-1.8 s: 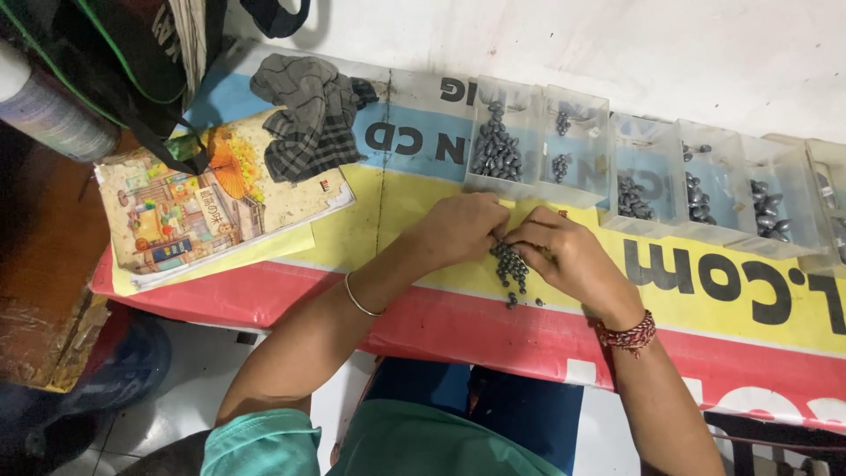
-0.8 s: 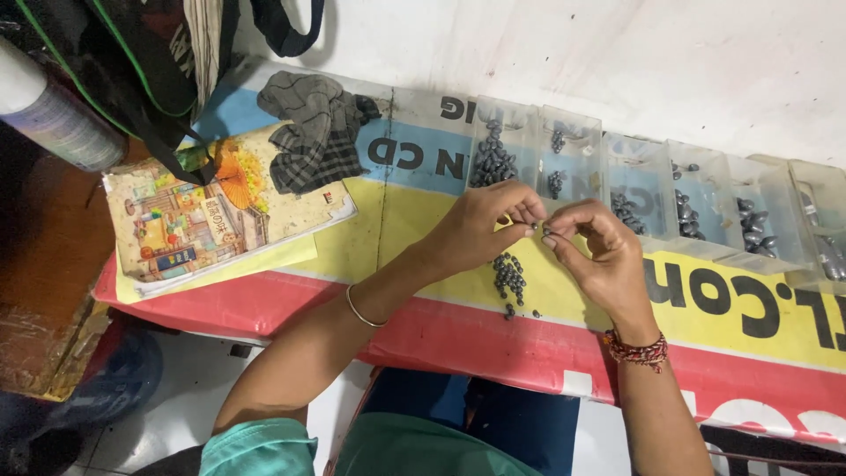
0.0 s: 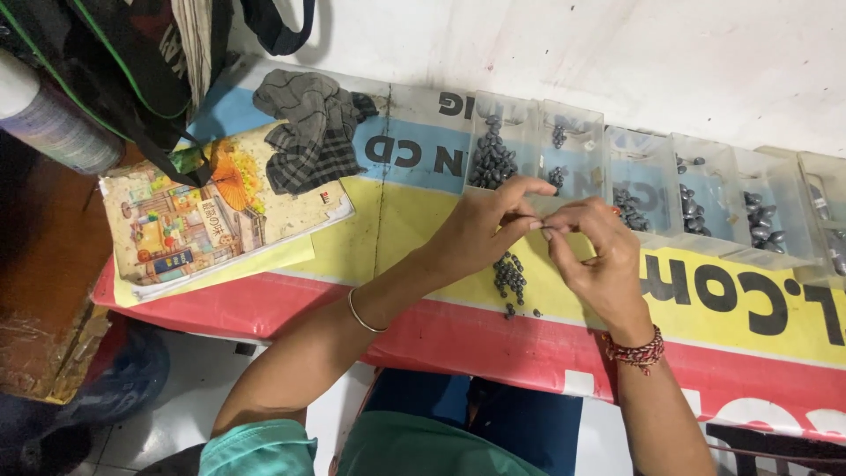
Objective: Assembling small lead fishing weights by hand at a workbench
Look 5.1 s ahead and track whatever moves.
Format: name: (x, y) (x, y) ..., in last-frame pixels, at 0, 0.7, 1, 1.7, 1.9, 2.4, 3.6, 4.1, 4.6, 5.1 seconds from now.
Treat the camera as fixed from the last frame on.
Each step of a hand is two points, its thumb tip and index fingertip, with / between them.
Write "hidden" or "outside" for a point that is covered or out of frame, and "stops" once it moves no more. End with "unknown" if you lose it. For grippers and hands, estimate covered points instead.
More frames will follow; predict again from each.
small gray lead weight: hidden hidden (516, 251) (550, 226) (547, 227) (578, 187) hidden hidden hidden hidden
left hand: (536, 218)/(550, 190) (498, 248)/(491, 249) (502, 241)/(496, 241) (538, 228)/(539, 221) (538, 225)/(539, 221) (526, 230)/(522, 228) (529, 224)/(533, 226) (535, 223)/(538, 226) (540, 213)/(538, 230) (500, 254)/(506, 254)
right hand: (543, 229)/(542, 224) (519, 253)/(512, 249) (520, 255)/(514, 249) (548, 234)/(555, 223) (546, 233)/(551, 217) (583, 190)/(583, 188) (540, 239)/(543, 230) (544, 238)/(552, 228) (544, 222)/(550, 221) (575, 193)/(578, 195)

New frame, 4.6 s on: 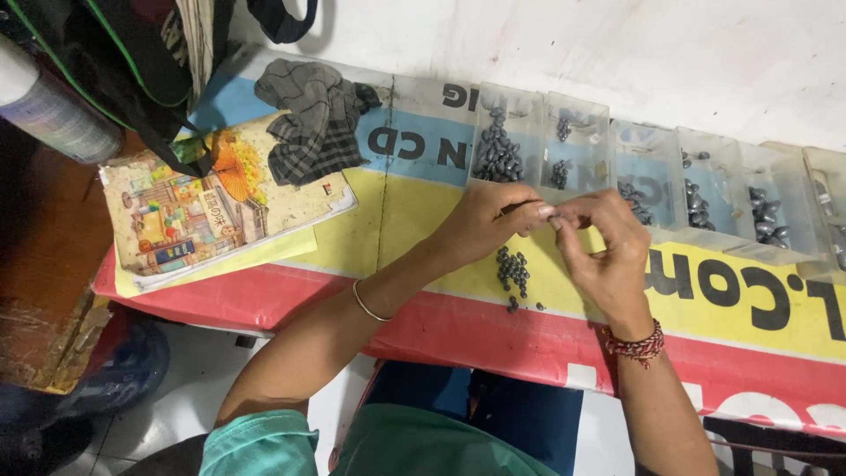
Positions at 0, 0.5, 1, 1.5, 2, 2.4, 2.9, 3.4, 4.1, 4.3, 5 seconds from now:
small gray lead weight: hidden hidden (524, 259) (538, 233) (541, 225) (543, 224) (546, 221) (543, 224) hidden hidden hidden
left hand: (546, 205)/(544, 222) (504, 247)/(510, 247) (499, 247)/(499, 246) (521, 225)/(528, 219) (531, 218)/(541, 208) (534, 215)/(543, 207) (536, 216)/(546, 204) (539, 217)/(548, 200) (500, 242)/(504, 238) (501, 240)/(495, 240) (534, 226)/(534, 220)
right hand: (550, 215)/(556, 214) (581, 186)/(583, 188) (534, 262)/(524, 255) (539, 241)/(538, 228) (540, 231)/(541, 217) (543, 229)/(545, 218) (547, 228)/(550, 216) (538, 229)/(540, 216) (546, 246)/(535, 235) (529, 261)/(521, 253) (538, 232)/(543, 226)

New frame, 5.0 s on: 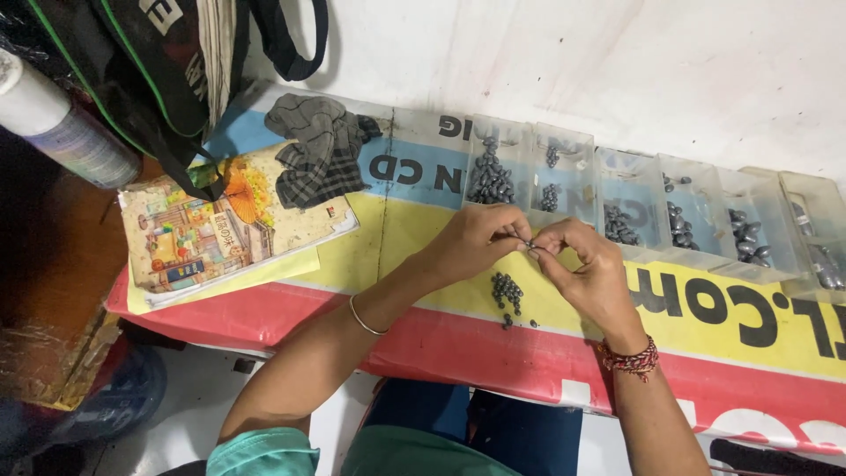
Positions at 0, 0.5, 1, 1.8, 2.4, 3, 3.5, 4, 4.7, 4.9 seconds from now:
small gray lead weight: hidden hidden hidden (507, 274) (534, 243) (540, 240) (540, 238) (540, 239) hidden hidden
left hand: (526, 245)/(525, 239) (533, 230)/(532, 237) (510, 257)/(511, 257) (502, 269)/(492, 272) (527, 240)/(529, 230) (534, 239)/(536, 226) (534, 236)/(540, 221) (533, 233)/(539, 219) (493, 269)/(495, 263) (491, 281)/(489, 270)
right hand: (530, 250)/(533, 244) (536, 237)/(537, 235) (589, 193)/(589, 192) (511, 282)/(502, 271) (528, 251)/(534, 240) (537, 244)/(541, 236) (540, 240)/(543, 234) (538, 242)/(542, 238) (573, 200)/(573, 200) (518, 270)/(510, 266)

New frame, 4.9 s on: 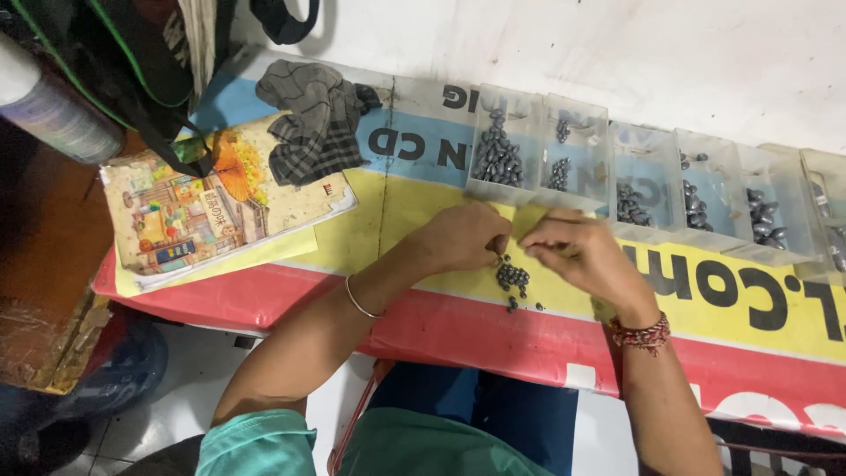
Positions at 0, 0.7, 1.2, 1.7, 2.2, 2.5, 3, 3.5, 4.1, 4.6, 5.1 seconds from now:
small gray lead weight: hidden (516, 245) (546, 223) (549, 222) (552, 222) (548, 216) hidden hidden hidden hidden hidden
left hand: (497, 263)/(495, 252) (512, 239)/(510, 239) (539, 223)/(542, 219) (541, 223)/(543, 214) (543, 221)/(544, 216) (542, 210)/(548, 207) (537, 244)/(543, 227) (504, 267)/(502, 264) (505, 258)/(501, 255) (506, 237)/(508, 223) (505, 226)/(511, 207)
right hand: (527, 253)/(518, 249) (519, 252)/(515, 244) (540, 229)/(550, 220) (543, 228)/(552, 216) (549, 228)/(558, 214) (553, 215)/(555, 212) (596, 181)/(590, 182) (521, 260)/(508, 253) (513, 269)/(515, 256) (530, 241)/(525, 231) (536, 225)/(529, 211)

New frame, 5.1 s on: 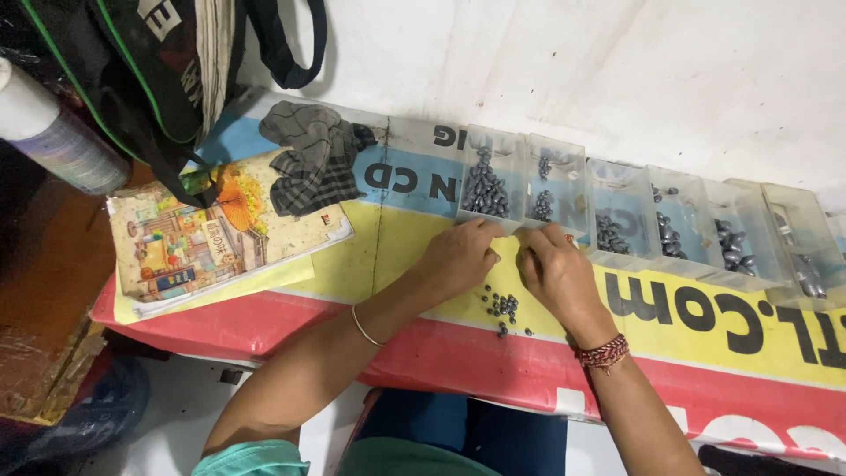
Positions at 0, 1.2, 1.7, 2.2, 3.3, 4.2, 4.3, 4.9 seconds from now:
small gray lead weight: hidden hidden (518, 262) (533, 253) (529, 251) (542, 245) (540, 244) (558, 222)
left hand: (493, 255)/(499, 238) (505, 263)/(506, 252) (510, 258)/(508, 259) (524, 251)/(525, 245) (523, 242)/(526, 237) (527, 241)/(534, 244) (528, 242)/(534, 245) (525, 249)/(522, 254)
right hand: (523, 253)/(516, 241) (521, 261)/(514, 252) (524, 264)/(520, 256) (534, 255)/(535, 241) (531, 254)/(534, 248) (544, 245)/(544, 230) (541, 244)/(540, 228) (556, 222)/(556, 215)

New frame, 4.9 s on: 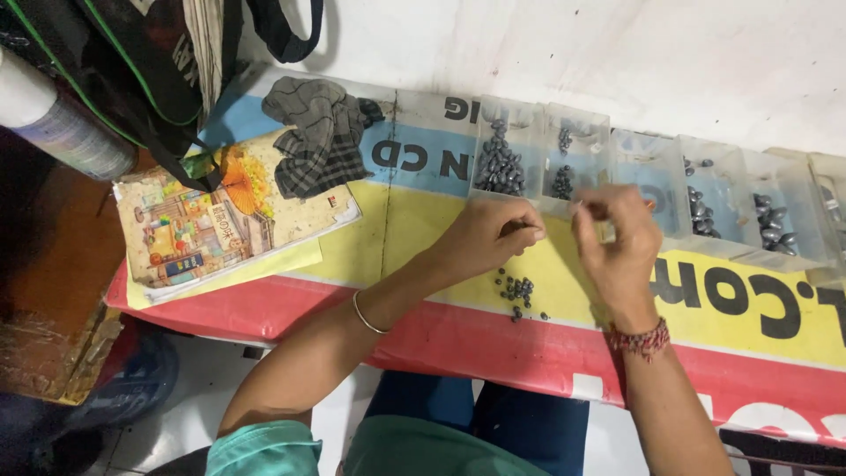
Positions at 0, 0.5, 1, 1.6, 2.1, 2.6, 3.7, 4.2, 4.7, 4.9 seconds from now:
small gray lead weight: hidden hidden (515, 273) (551, 229) (554, 230) (568, 228) hidden hidden hidden hidden
small gray lead weight: hidden hidden hidden hidden hidden hidden (530, 272) (565, 239) stops
left hand: (540, 230)/(537, 236) (498, 270)/(504, 263) (504, 268)/(501, 257) (541, 228)/(543, 221) (548, 227)/(550, 221) (552, 229)/(569, 215) (514, 257)/(514, 254) (550, 236)/(556, 226) (557, 234)/(564, 227) (557, 235)/(563, 228)
right hand: (574, 201)/(575, 194) (528, 273)/(516, 267) (519, 274)/(519, 277) (555, 237)/(559, 220) (553, 237)/(559, 224) (571, 224)/(571, 219) (533, 276)/(528, 271) (565, 242)/(572, 228) (570, 248)/(575, 239) (571, 248)/(575, 239)

